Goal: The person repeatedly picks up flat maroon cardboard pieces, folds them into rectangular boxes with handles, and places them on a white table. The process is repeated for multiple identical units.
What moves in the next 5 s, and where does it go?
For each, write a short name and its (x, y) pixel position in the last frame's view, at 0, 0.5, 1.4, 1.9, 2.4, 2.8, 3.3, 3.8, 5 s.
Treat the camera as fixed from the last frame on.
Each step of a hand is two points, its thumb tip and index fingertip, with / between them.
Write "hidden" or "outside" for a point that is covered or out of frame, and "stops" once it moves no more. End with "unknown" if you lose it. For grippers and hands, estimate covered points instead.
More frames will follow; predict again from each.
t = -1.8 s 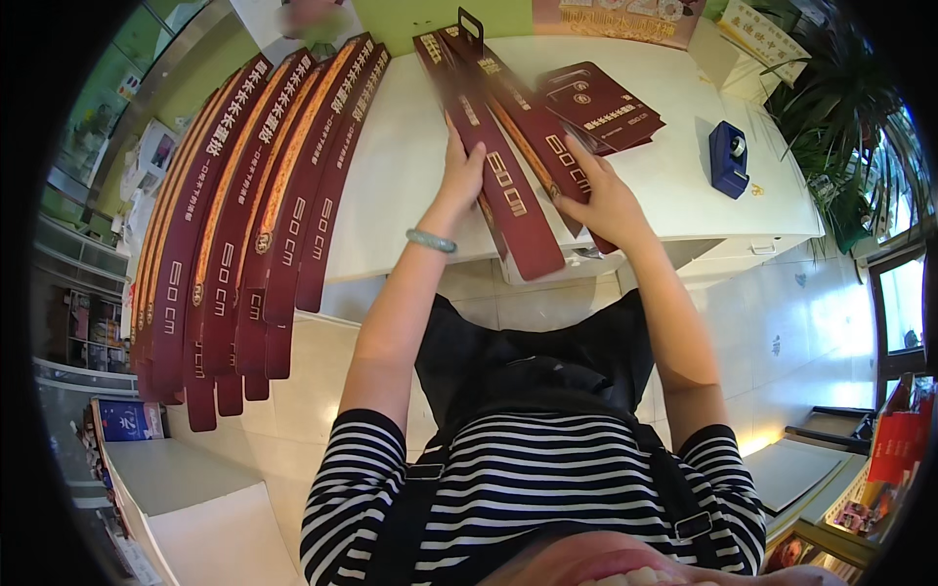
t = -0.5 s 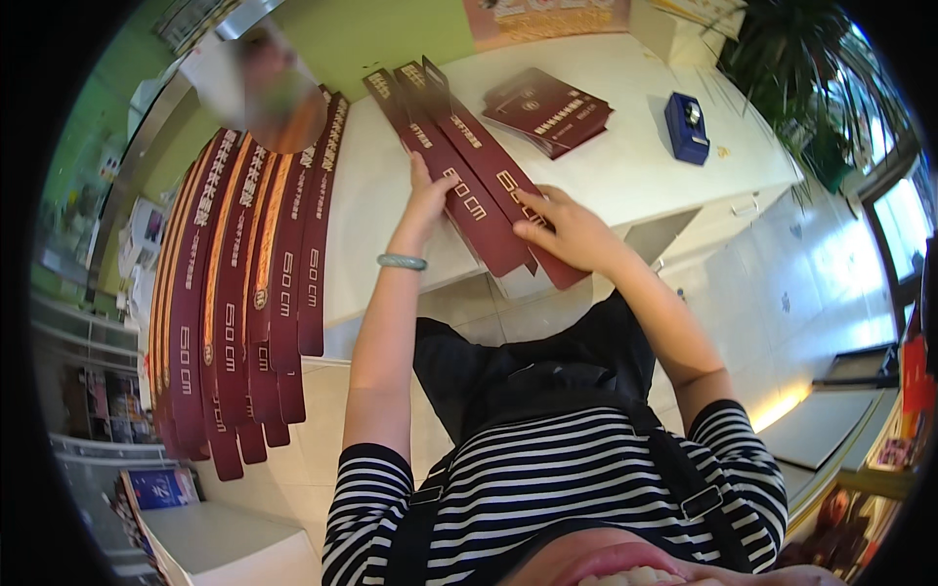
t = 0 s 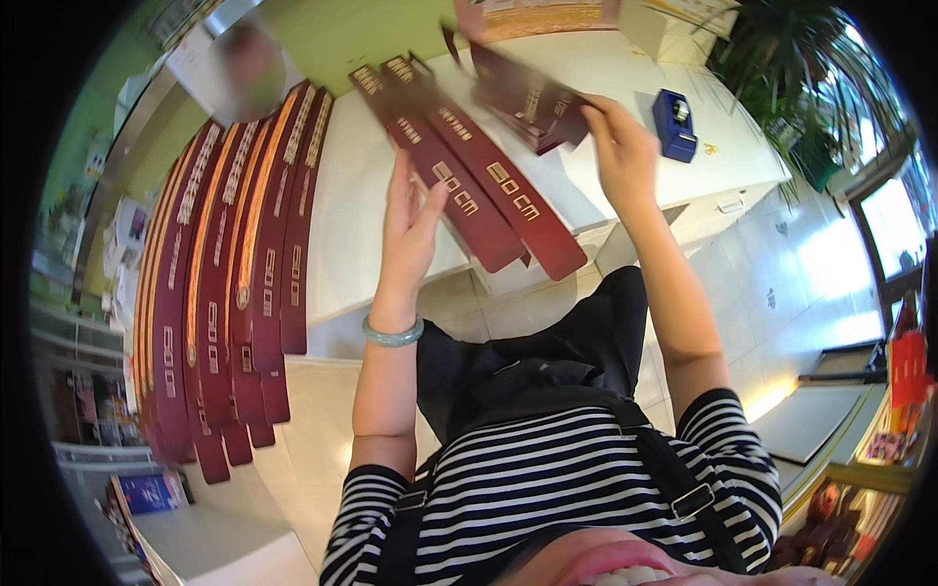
maroon cardboard handle sleeve: (525, 95) (483, 235) (412, 263) (390, 336) (428, 320) (415, 346) (439, 334) (456, 343) (438, 310)
left hand: (441, 184)/(405, 151) (426, 293)/(444, 256) (414, 337)/(393, 291) (380, 345)/(359, 302) (393, 317)/(391, 298) (379, 332)/(362, 319) (357, 362)/(325, 284) (417, 367)/(407, 349) (415, 315)/(399, 299)
right hand: (586, 113)/(585, 99) (542, 237)/(541, 182) (481, 275)/(482, 193) (443, 314)/(404, 295) (484, 277)/(444, 270) (414, 322)/(394, 301) (460, 303)/(455, 306) (510, 327)/(511, 312) (474, 373)/(494, 273)

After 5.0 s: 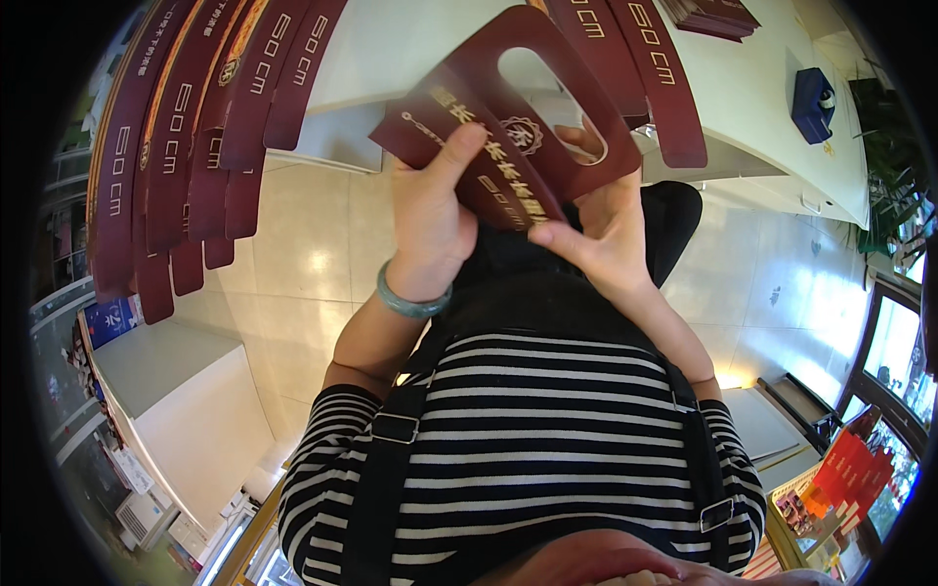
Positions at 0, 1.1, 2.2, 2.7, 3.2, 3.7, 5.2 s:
maroon cardboard handle sleeve: (506, 132) (540, 194) (580, 125) (552, 158) (510, 99) (446, 26) (414, 19)
long maroon 60 cm box: (267, 44) (267, 44) (267, 44) (267, 44) (267, 44) (267, 44) (569, 43)
left hand: (472, 129)/(452, 101) (521, 181)/(467, 56) (506, 206)/(494, 127) (525, 171)/(498, 88) (531, 156)/(521, 122) (307, 4)/outside (586, 71)/outside
right hand: (528, 235)/(596, 118) (576, 206)/(602, 129) (558, 172)/(575, 171) (546, 186)/(557, 169) (542, 171)/(555, 150) (483, 89)/(507, 35) (659, 308)/(713, 165)

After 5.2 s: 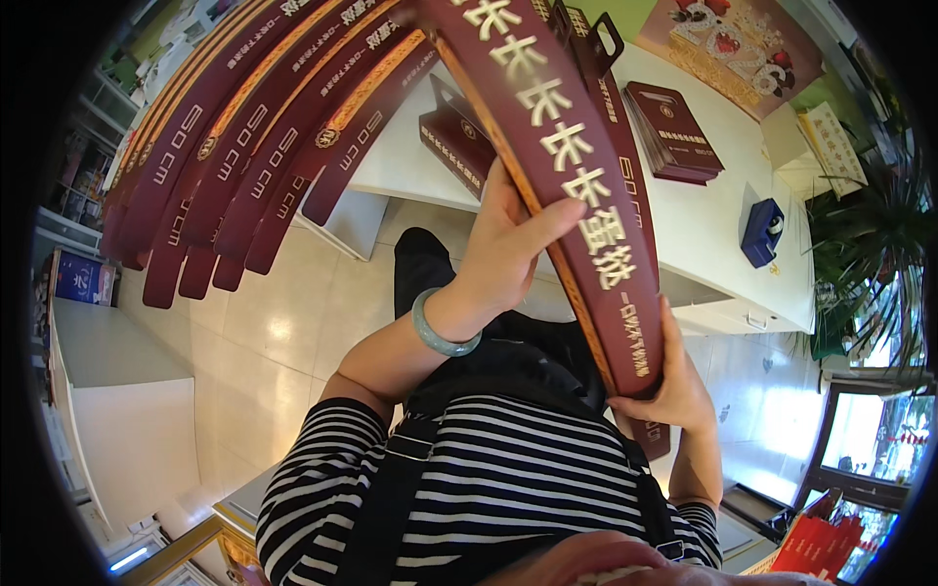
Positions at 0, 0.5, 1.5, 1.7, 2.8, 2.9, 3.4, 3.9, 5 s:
maroon cardboard handle sleeve: (456, 135) (456, 135) (452, 102) (460, 102) (440, 125) (463, 120) (508, 46) (537, 53) hidden
long maroon 60 cm box: (579, 198) (624, 279) (594, 337) (593, 336) (490, 203) (504, 189) (498, 99) (541, 91) hidden
maroon cardboard handle sleeve: (674, 129) (674, 129) (674, 129) (674, 129) (674, 129) (674, 129) (674, 129) (669, 125) (571, 203)
left hand: (584, 217)/(554, 142) (438, 133)/(388, 104) (378, 58)/(398, 42) (395, 41)/(414, 34) (411, 83)/(432, 80) (434, 81)/(446, 79) (491, 136)/(463, 107) (544, 124)/(523, 85) (510, 265)/(553, 227)
right hand: (611, 403)/(663, 288) (605, 367)/(661, 273) (600, 397)/(625, 314) (596, 396)/(619, 314) (569, 406)/(587, 316) (555, 378)/(571, 291) (560, 230)/(576, 180) (668, 163)/(683, 152) (603, 231)/(627, 186)

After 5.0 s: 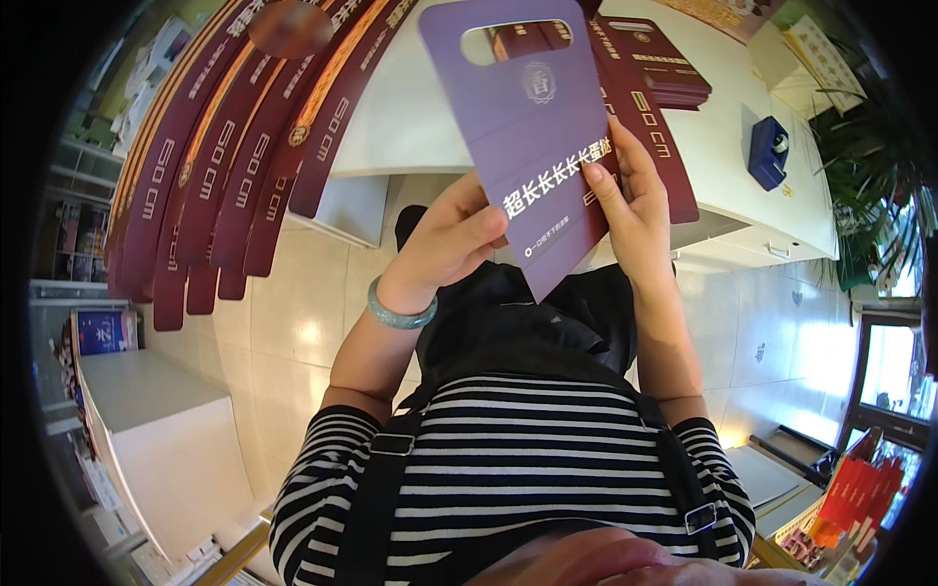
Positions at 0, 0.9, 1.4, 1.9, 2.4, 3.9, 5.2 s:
maroon cardboard handle sleeve: (539, 139) (508, 203) (415, 303) (424, 358) (471, 402) (542, 302) (554, 247)
left hand: (482, 212)/(529, 168) (468, 285)/(503, 247) (461, 373)/(427, 308) (467, 402)/(416, 353) (362, 389)/(427, 306) (519, 266)/(516, 246) (535, 282)/(533, 236)
right hand: (585, 164)/(603, 115) (528, 282)/(609, 183) (470, 380)/(425, 320) (473, 404)/(434, 373) (520, 399)/(503, 382) (554, 275)/(557, 250) (580, 259)/(591, 242)

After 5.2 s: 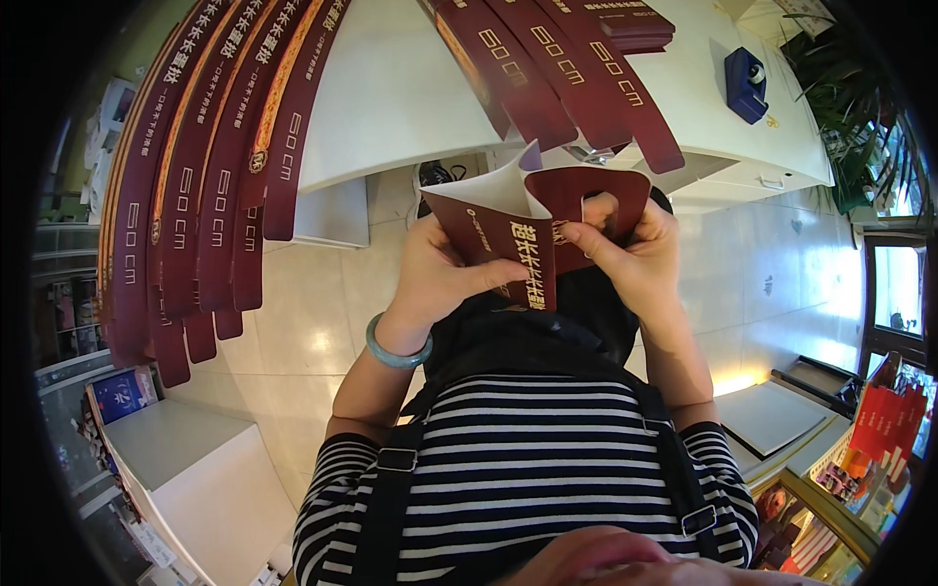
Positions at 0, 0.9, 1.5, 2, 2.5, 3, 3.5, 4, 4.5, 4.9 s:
maroon cardboard handle sleeve: (535, 223) (529, 212) (560, 237) (584, 213) (594, 194) (593, 208) (568, 211) (538, 175) (575, 17) (585, 27)
long maroon 60 cm box: (298, 88) (298, 88) (298, 88) (298, 88) (298, 88) (298, 88) (298, 88) (298, 88) (320, 50) (374, 56)
left hand: (521, 263)/(511, 214) (507, 199)/(501, 177) (555, 243)/(548, 221) (560, 225)/(534, 158) (562, 275)/(509, 161) (530, 263)/(537, 192) (536, 199)/(534, 170) (456, 166)/(445, 145) (319, 111)/(289, 82) (396, 155)/(340, 117)
right hand: (564, 230)/(574, 210) (556, 262)/(569, 250) (582, 247)/(598, 209) (588, 227)/(604, 219) (594, 220)/(612, 205) (571, 227)/(581, 212) (573, 224)/(593, 188) (573, 217)/(581, 204) (593, 82)/(658, 41) (474, 165)/(516, 69)

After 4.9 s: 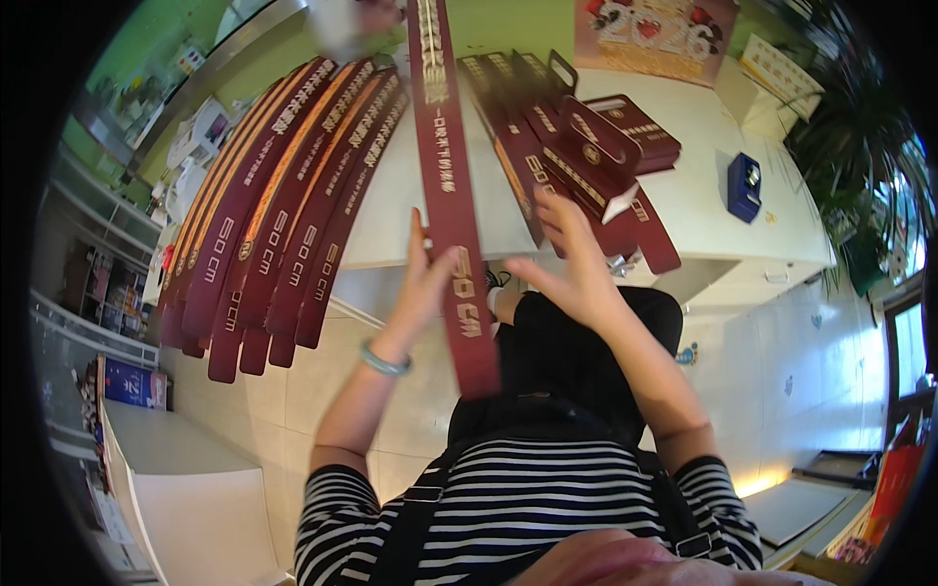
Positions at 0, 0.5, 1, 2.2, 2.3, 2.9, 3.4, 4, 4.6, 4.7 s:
maroon cardboard handle sleeve: (592, 155) (592, 155) (592, 155) (574, 135) (574, 136) (564, 146) (527, 128) stops
long maroon 60 cm box: (446, 168) (592, 284) (702, 320) (679, 312) (679, 313) (671, 337) (682, 314) (676, 321) (685, 314) (686, 314)
left hand: (454, 251)/(414, 212) (524, 254)/(532, 201) (576, 176)/(564, 148) (489, 98)/(499, 102) (489, 98)/(499, 103) (484, 106)/(499, 109) (461, 104)/(478, 110) (453, 101)/(468, 101) stops
right hand: (513, 262)/(546, 193) (637, 405)/(628, 314) (671, 366)/(732, 305) (672, 365)/(695, 286) (672, 365)/(695, 286) (670, 376)/(680, 299) (673, 370)/(698, 291) (666, 369)/(685, 289) (682, 365)/(692, 285) (684, 365)/(693, 283)

